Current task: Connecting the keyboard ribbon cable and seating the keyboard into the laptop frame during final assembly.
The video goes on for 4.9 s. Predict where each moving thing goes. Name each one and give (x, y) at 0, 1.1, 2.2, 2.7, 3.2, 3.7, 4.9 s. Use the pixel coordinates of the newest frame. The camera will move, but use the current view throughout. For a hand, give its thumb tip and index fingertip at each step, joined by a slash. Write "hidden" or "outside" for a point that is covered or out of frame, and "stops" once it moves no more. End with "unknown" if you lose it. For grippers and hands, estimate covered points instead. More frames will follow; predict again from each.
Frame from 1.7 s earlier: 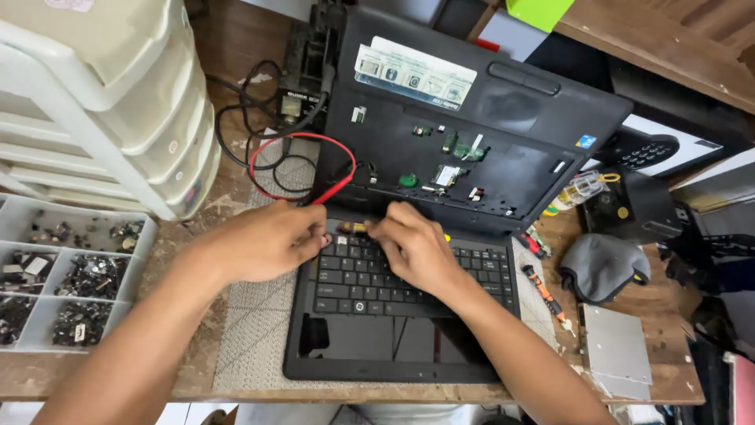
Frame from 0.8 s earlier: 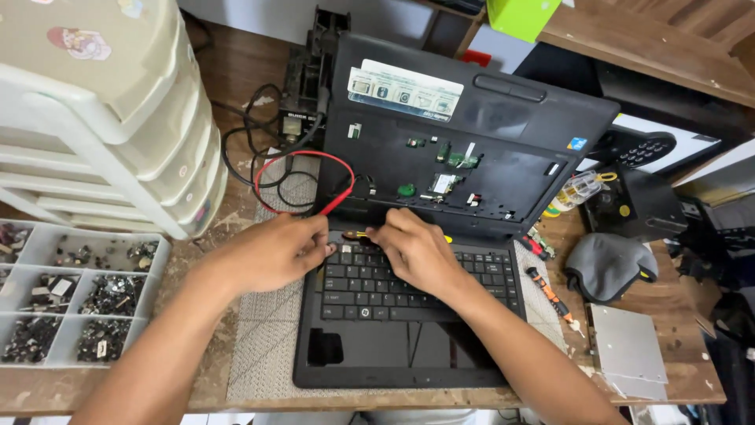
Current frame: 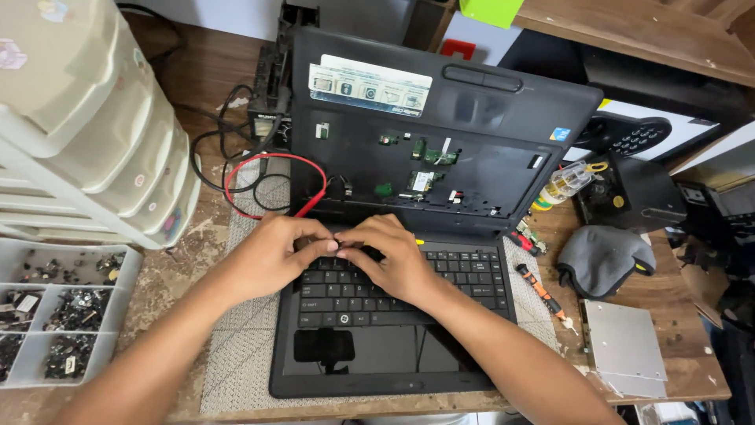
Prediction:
small black keycap: (336, 243) (337, 242) (330, 244) (323, 248) stops
left hand: (330, 244)/(334, 253) (326, 245)/(333, 241) (323, 246)/(335, 233) (308, 241)/(320, 230) (307, 251)/(319, 240) stops
right hand: (342, 251)/(334, 240) (342, 242)/(339, 244) (335, 249)/(327, 240) (333, 255)/(328, 255) (335, 256)/(329, 259) (339, 264)/(326, 263) (362, 261)/(329, 264)

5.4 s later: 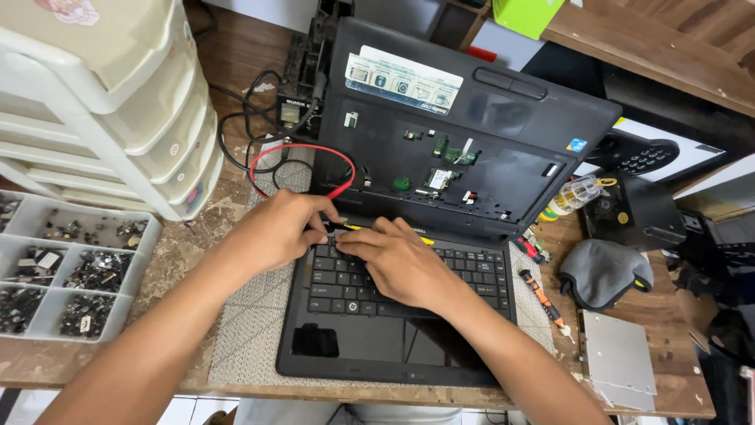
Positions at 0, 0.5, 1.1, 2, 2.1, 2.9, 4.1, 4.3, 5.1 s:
left hand: (321, 238)/(333, 226) (324, 236)/(336, 230) (311, 246)/(316, 248) (319, 243)/(328, 248) (319, 239)/(331, 244) (322, 233)/(330, 243) (324, 234)/(326, 245) (322, 234)/(324, 246) (311, 256)/(321, 253)
right hand: (373, 256)/(344, 252) (366, 249)/(346, 234) (364, 261)/(344, 247) (375, 249)/(355, 248) (376, 250)/(356, 250) (378, 250)/(362, 251) (378, 251)/(358, 246) (380, 248)/(363, 248) (379, 259)/(357, 251)

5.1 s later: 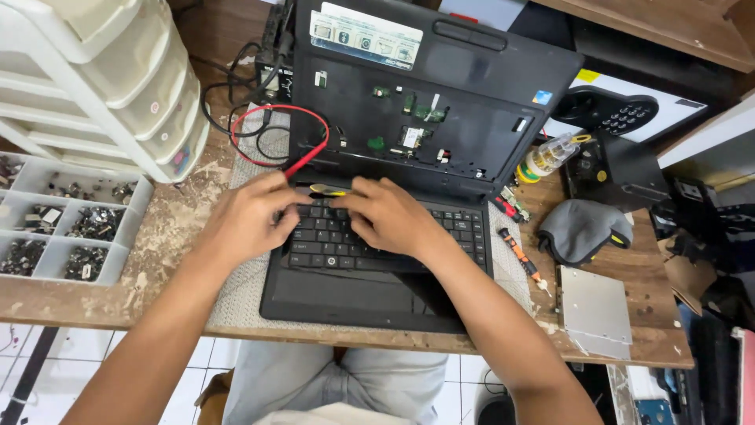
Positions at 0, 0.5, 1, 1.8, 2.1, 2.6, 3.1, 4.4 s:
left hand: (292, 212)/(301, 209) (282, 233)/(298, 232) (289, 236)/(308, 230) (292, 234)/(311, 228) (307, 245)/(303, 228) (309, 228)/(307, 219) (298, 247)/(312, 236) (298, 255)/(302, 240)
right hand: (356, 215)/(336, 208) (360, 229)/(341, 228) (364, 233)/(336, 228) (359, 231)/(335, 229) (359, 232)/(331, 229) (359, 229)/(338, 229) (343, 244)/(338, 249) (324, 245)/(331, 242)

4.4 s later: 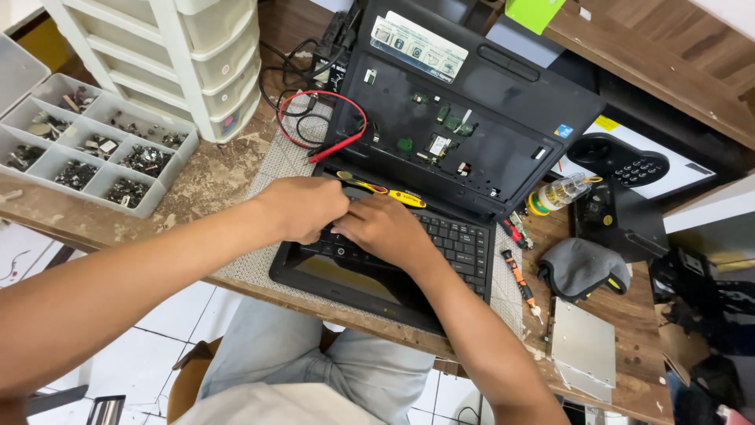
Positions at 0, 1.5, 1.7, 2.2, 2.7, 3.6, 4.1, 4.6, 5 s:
left hand: (313, 232)/(319, 219) (311, 240)/(311, 220) (311, 241)/(314, 219) (310, 239)/(309, 189) (312, 240)/(305, 191) (312, 236)/(312, 200) (317, 235)/(313, 216) stops
right hand: (340, 225)/(347, 224) (327, 238)/(326, 217) (328, 237)/(326, 218) (319, 231)/(307, 217) (323, 226)/(303, 214) (321, 220)/(320, 217) (333, 210)/(336, 212) (332, 209)/(345, 216) (328, 214)/(346, 220)

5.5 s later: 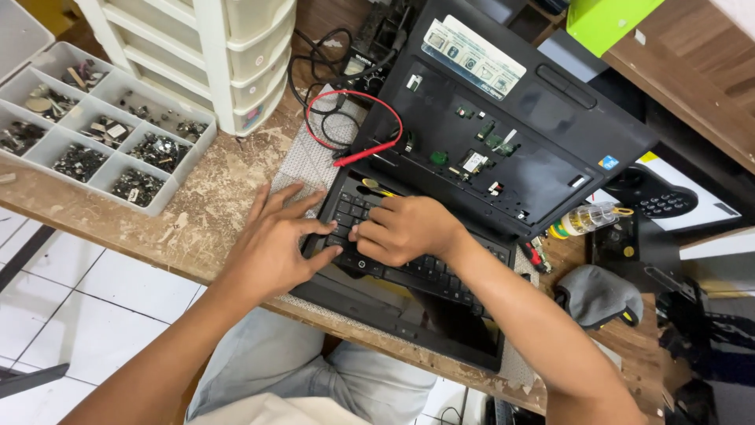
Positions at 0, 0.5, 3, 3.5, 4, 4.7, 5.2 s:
left hand: (334, 251)/(332, 231) (334, 252)/(334, 216) (339, 230)/(346, 225) (345, 246)/(354, 217) (348, 240)/(351, 223) (335, 243)/(355, 226) (336, 248)/(351, 228)

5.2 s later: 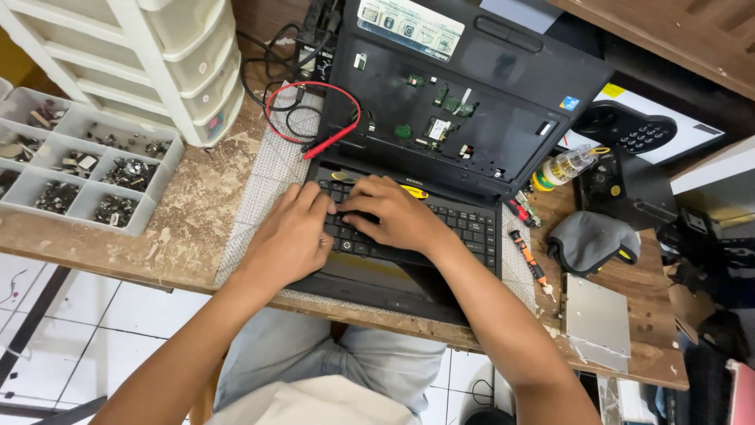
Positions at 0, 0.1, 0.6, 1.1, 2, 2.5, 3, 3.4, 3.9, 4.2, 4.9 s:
yellow toothbrush: (380, 184) (380, 184) (380, 184) (380, 184) (380, 184) (380, 184) (380, 184) (380, 184) (380, 184) (381, 177) (369, 195)
wide black keycap: hidden hidden hidden hidden hidden (329, 216) (326, 208) (324, 202) (321, 193) (291, 193) (296, 205)
left hand: (318, 236)/(329, 214) (320, 236)/(329, 216) (316, 232)/(330, 213) (318, 234)/(329, 212) (323, 231)/(328, 215) (333, 221)/(327, 216) (340, 221)/(327, 213) (327, 231)/(325, 216) (310, 205)/(312, 205) (291, 193)/(306, 186) (296, 222)/(311, 192)
right hand: (345, 218)/(340, 212) (344, 218)/(339, 212) (345, 217)/(340, 211) (343, 217)/(338, 209) (344, 216)/(338, 207) (340, 218)/(338, 207) (344, 225)/(345, 208) (346, 224)/(350, 214) (344, 221)/(348, 209) (358, 195)/(361, 189) (359, 194)/(357, 191)

